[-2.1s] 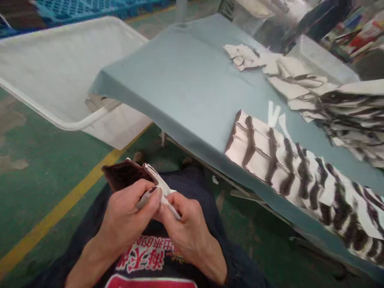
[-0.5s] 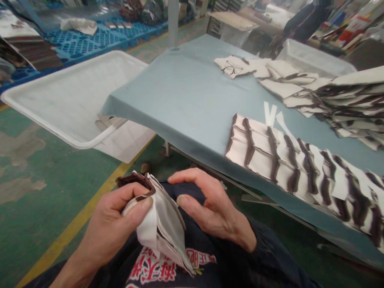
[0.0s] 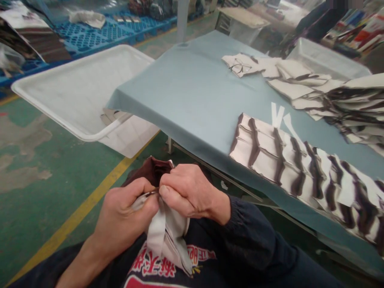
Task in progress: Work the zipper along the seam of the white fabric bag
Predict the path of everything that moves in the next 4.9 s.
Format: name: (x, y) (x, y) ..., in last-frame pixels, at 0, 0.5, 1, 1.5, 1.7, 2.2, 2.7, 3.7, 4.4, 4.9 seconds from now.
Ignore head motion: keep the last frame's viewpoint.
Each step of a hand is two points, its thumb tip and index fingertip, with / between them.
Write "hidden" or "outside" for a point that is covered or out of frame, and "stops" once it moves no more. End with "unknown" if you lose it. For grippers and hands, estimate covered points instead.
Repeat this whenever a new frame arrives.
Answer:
white fabric bag with brown lining: (165, 214) (165, 215) (164, 217) (166, 214) (167, 212) (168, 212) (169, 225) (157, 217) (166, 205) (179, 213)
left hand: (150, 191)/(150, 207) (160, 187)/(151, 199) (150, 191)/(153, 202) (153, 197)/(166, 202) (154, 195)/(170, 198) (151, 186)/(147, 214) (153, 204)/(158, 216) (163, 210)/(146, 233) (145, 183)/(127, 208) (162, 207)/(163, 182)
right hand: (158, 188)/(169, 200) (143, 201)/(165, 194) (141, 204)/(160, 196) (143, 211)/(172, 202) (149, 192)/(174, 197) (154, 209)/(181, 208) (140, 228)/(170, 221) (164, 222)/(171, 226) (190, 188)/(192, 191) (183, 208)/(195, 201)

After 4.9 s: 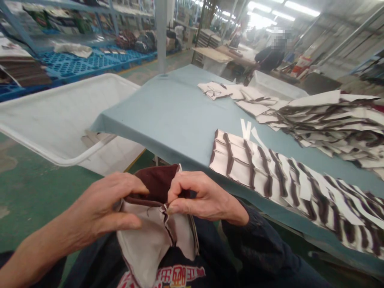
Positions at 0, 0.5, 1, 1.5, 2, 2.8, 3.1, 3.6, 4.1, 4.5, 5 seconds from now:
white fabric bag with brown lining: (156, 224) (156, 231) (153, 233) (151, 234) (147, 241) (144, 239) (144, 238) (144, 239) (148, 236) (147, 232) (145, 236)
left hand: (140, 220)/(144, 199) (151, 202)/(149, 216) (147, 203)/(154, 209) unknown
right hand: (157, 216)/(172, 211) (146, 212)/(162, 207) (151, 216)/(160, 212) (156, 214)/(162, 215) (150, 214)/(156, 214) (130, 227)/(154, 216) (130, 229)/(156, 213) (141, 224)/(153, 218) (157, 207)/(153, 213) (153, 202)/(151, 210) (157, 206)/(153, 213)

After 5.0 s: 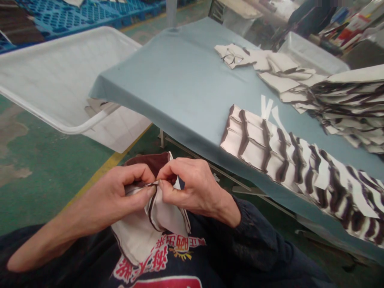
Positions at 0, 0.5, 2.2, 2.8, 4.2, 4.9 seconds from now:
white fabric bag with brown lining: (151, 208) (148, 211) (154, 209) (155, 212) (150, 206) (166, 210)
left hand: (156, 187)/(144, 198) (148, 176)/(141, 192) (146, 189)/(129, 206) (148, 200)/(134, 218) (104, 164)/(103, 184) (154, 179)/(163, 184)
right hand: (164, 179)/(160, 186) (160, 180)/(154, 175) (156, 193)/(161, 200) (163, 206)/(162, 212) (167, 183)/(174, 179) (167, 188)/(173, 187)

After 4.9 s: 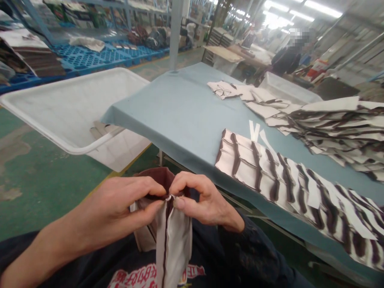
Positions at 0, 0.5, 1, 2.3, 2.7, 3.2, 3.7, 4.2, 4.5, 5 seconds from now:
white fabric bag with brown lining: (166, 226) (163, 227) (161, 228) (154, 232) (155, 230) (159, 229) (156, 233) (159, 233) (161, 218) (164, 223)
right hand: (167, 204)/(172, 204) (166, 204)/(168, 204) (162, 205)/(166, 204) (151, 203)/(160, 204) (156, 198)/(156, 201) (159, 192)/(157, 199) (152, 200)/(160, 201) (154, 199)/(153, 201) (149, 197)/(159, 196) (161, 195)/(167, 196)

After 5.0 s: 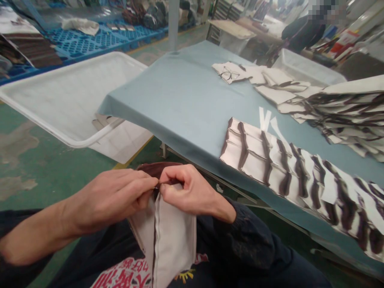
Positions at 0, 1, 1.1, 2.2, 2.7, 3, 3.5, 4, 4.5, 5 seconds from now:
white fabric bag with brown lining: (163, 224) (159, 224) (158, 224) (161, 222) (166, 227) (161, 223) (155, 215) (155, 222) (155, 226) (152, 223)
left hand: (144, 187)/(156, 191) (145, 202)/(145, 207) (152, 198)/(136, 214) unknown
right hand: (159, 193)/(166, 195) (161, 199)/(156, 207) (157, 202)/(156, 211) (165, 226)/(189, 200) (154, 231)/(180, 213) (156, 209)/(169, 204) (162, 196)/(158, 192) (156, 206)/(166, 202) (157, 210)/(167, 207) (162, 198)/(166, 200)

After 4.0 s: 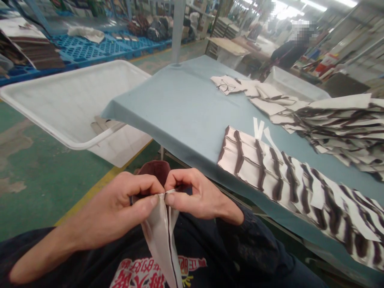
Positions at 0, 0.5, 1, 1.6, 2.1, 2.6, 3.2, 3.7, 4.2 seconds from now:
white fabric bag with brown lining: (160, 219) (160, 223) (157, 221) (156, 223) (158, 223) (160, 219) (164, 218) (161, 220) (152, 227)
left hand: (154, 197)/(154, 215) (167, 202)/(149, 216) (158, 196)/(152, 208) (151, 192)/(150, 203) (147, 194)/(152, 207) (156, 196)/(162, 208) (149, 191)/(165, 199) (153, 201)/(160, 210) (150, 205)/(134, 215)
right hand: (162, 204)/(171, 201) (163, 208)/(171, 205) (167, 198)/(170, 200) (161, 199)/(169, 200) (154, 185)/(184, 197) (163, 196)/(187, 202) (162, 195)/(174, 204) (155, 210)/(169, 215) (164, 209)/(161, 214)

